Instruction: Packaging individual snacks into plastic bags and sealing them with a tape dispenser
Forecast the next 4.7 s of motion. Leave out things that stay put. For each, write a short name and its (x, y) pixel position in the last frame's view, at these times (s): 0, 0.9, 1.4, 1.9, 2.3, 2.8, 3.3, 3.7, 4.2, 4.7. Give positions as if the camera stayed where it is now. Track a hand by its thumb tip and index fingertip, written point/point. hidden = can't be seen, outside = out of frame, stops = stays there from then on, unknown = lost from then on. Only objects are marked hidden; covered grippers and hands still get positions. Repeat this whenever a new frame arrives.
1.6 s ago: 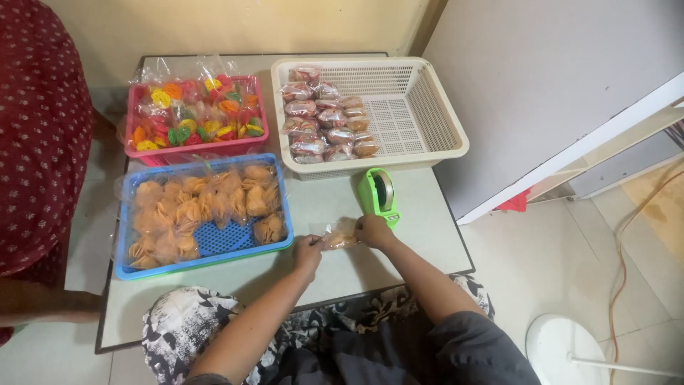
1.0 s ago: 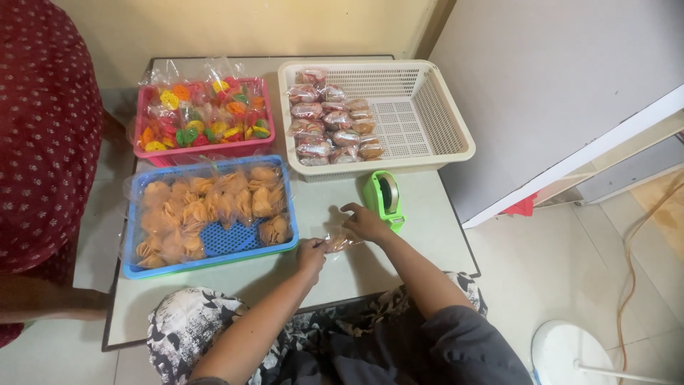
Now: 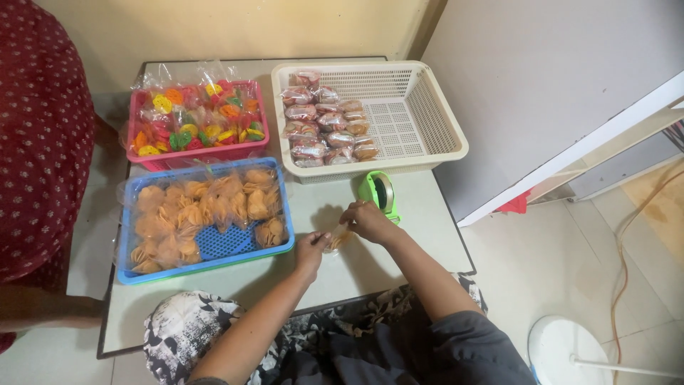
left hand: (328, 236)/(327, 236) (338, 236)/(335, 235) (333, 233)/(333, 233) (340, 236)/(335, 231) (338, 233)/(334, 229) (338, 232)/(342, 226) (338, 233)/(340, 227) (339, 234)/(335, 217) (334, 239)/(333, 237) (334, 240)/(332, 233)
right hand: (349, 229)/(344, 225) (346, 229)/(343, 228) (347, 237)/(345, 216) (345, 237)/(342, 229) (341, 240)/(342, 223) (346, 232)/(347, 226) (349, 234)/(345, 230) (343, 243)/(346, 235) (346, 239)/(348, 232) (347, 236)/(349, 230)

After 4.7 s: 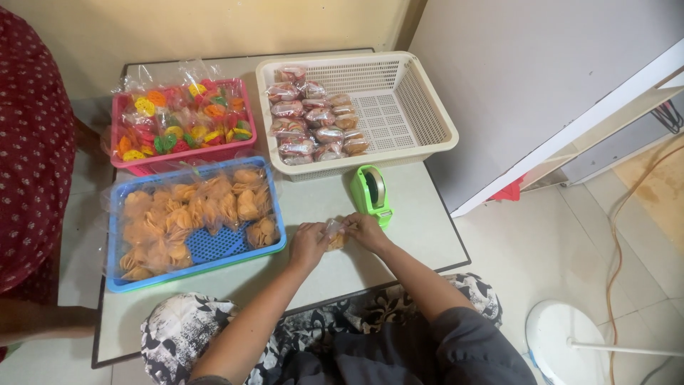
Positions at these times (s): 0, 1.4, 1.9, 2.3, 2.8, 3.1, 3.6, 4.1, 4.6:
left hand: (327, 237)/(325, 230) (325, 231)/(324, 222) (326, 232)/(328, 227) (324, 233)/(324, 229) (324, 231)/(324, 230) (321, 228)/(321, 228) (326, 230)/(322, 232) (328, 232)/(324, 234) (325, 222)/(321, 220)
right hand: (340, 233)/(342, 227) (338, 229)/(338, 217) (339, 228)/(338, 222) (339, 230)/(337, 225) (334, 227)/(334, 225) (333, 230)/(336, 229) (335, 229)/(339, 229) (335, 235)/(337, 210) (336, 227)/(335, 219)

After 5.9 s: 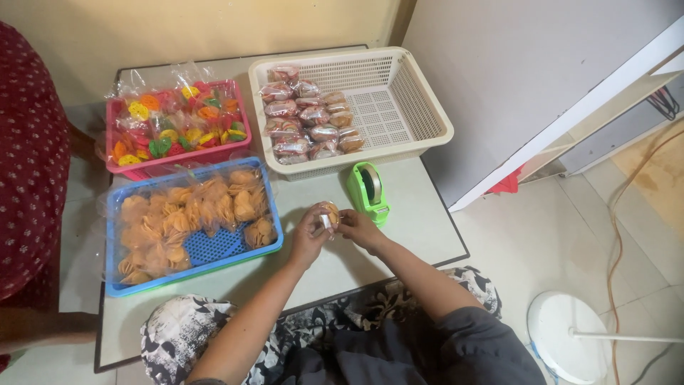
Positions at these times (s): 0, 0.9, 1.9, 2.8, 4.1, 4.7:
right hand: (332, 228)/(336, 216) (382, 200)/(382, 205) (384, 215)/(384, 218) (389, 218)/(389, 217) (334, 231)/(331, 194) (338, 230)/(336, 190)

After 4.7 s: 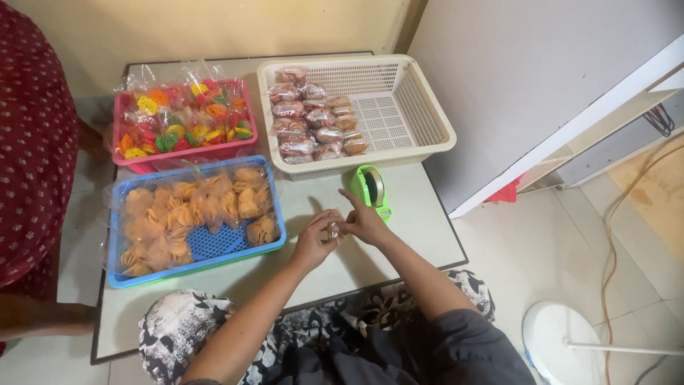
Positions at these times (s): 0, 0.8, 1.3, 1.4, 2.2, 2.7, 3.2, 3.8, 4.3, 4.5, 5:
clear bag of orange chips: (335, 230) (323, 214) (330, 203) (335, 201) (355, 99) (350, 75) (344, 79) (333, 71) (317, 57) stops
clear bag of orange chips: (262, 231) (262, 231) (262, 231) (262, 231) (262, 231) (262, 231) (262, 231) (262, 231) (262, 231) (266, 224) (275, 208)
left hand: (338, 240)/(342, 219) (321, 218)/(304, 188) (330, 215)/(317, 199) (329, 212)/(320, 199) (344, 127)/(347, 113) (338, 94)/(338, 94) (335, 99)/(335, 102) (324, 94)/(331, 89) (301, 160)/(305, 149) (277, 174)/(282, 164) (275, 223)/(261, 200)
right hand: (340, 231)/(339, 192) (329, 218)/(333, 192) (334, 210)/(335, 195) (337, 207)/(338, 195) (362, 120)/(365, 109) (353, 96)/(352, 88) (342, 102)/(339, 97) (345, 101)/(346, 95) (305, 145)/(299, 137) (310, 162)/(305, 154) (280, 202)/(269, 190)

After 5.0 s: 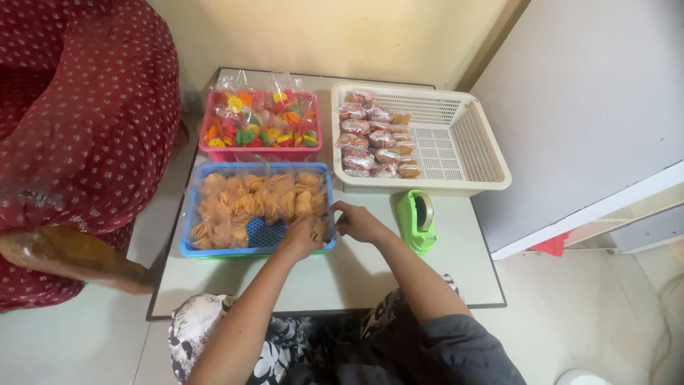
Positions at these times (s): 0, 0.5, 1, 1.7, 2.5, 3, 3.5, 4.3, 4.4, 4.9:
clear bag of orange chips: (317, 228) (322, 219) (355, 226) (362, 242) (365, 246) (369, 252) (367, 255) stops
left hand: (326, 245)/(317, 222) (326, 215)/(319, 210) (366, 229)/(357, 215) (376, 253)/(370, 235) (374, 252)/(371, 233) (367, 244)/(368, 240) (364, 248)/(364, 249) (361, 253)/(362, 258) stops
right hand: (337, 229)/(330, 215) (322, 214)/(319, 209) (365, 237)/(367, 218) (393, 223)/(394, 226) (382, 236)/(384, 231) (384, 239)/(386, 237) (383, 249)/(385, 245) (389, 252)/(390, 255) (389, 252)/(388, 255) (390, 249)/(385, 242)

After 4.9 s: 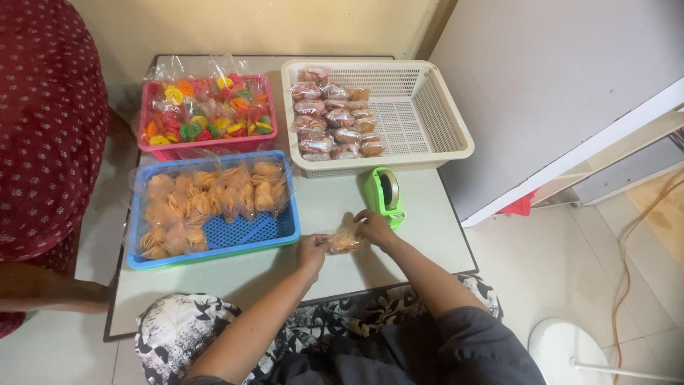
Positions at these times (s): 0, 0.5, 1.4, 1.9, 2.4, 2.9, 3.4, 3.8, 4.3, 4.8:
left hand: (330, 242)/(329, 239) (329, 243)/(322, 237) (331, 237)/(332, 237) (333, 242)/(335, 234) (335, 238)/(333, 238) (338, 234)/(333, 232) (338, 233)/(339, 238) (337, 230)/(338, 236) (336, 237)/(337, 232) (343, 237)/(336, 229)
right hand: (360, 229)/(354, 223) (346, 230)/(341, 221) (348, 235)/(344, 233) (344, 232)/(349, 231) (342, 233)/(338, 228) (345, 234)/(346, 228) (346, 227)/(347, 220) (342, 235)/(341, 230) (339, 241)/(336, 223) (343, 237)/(344, 231)

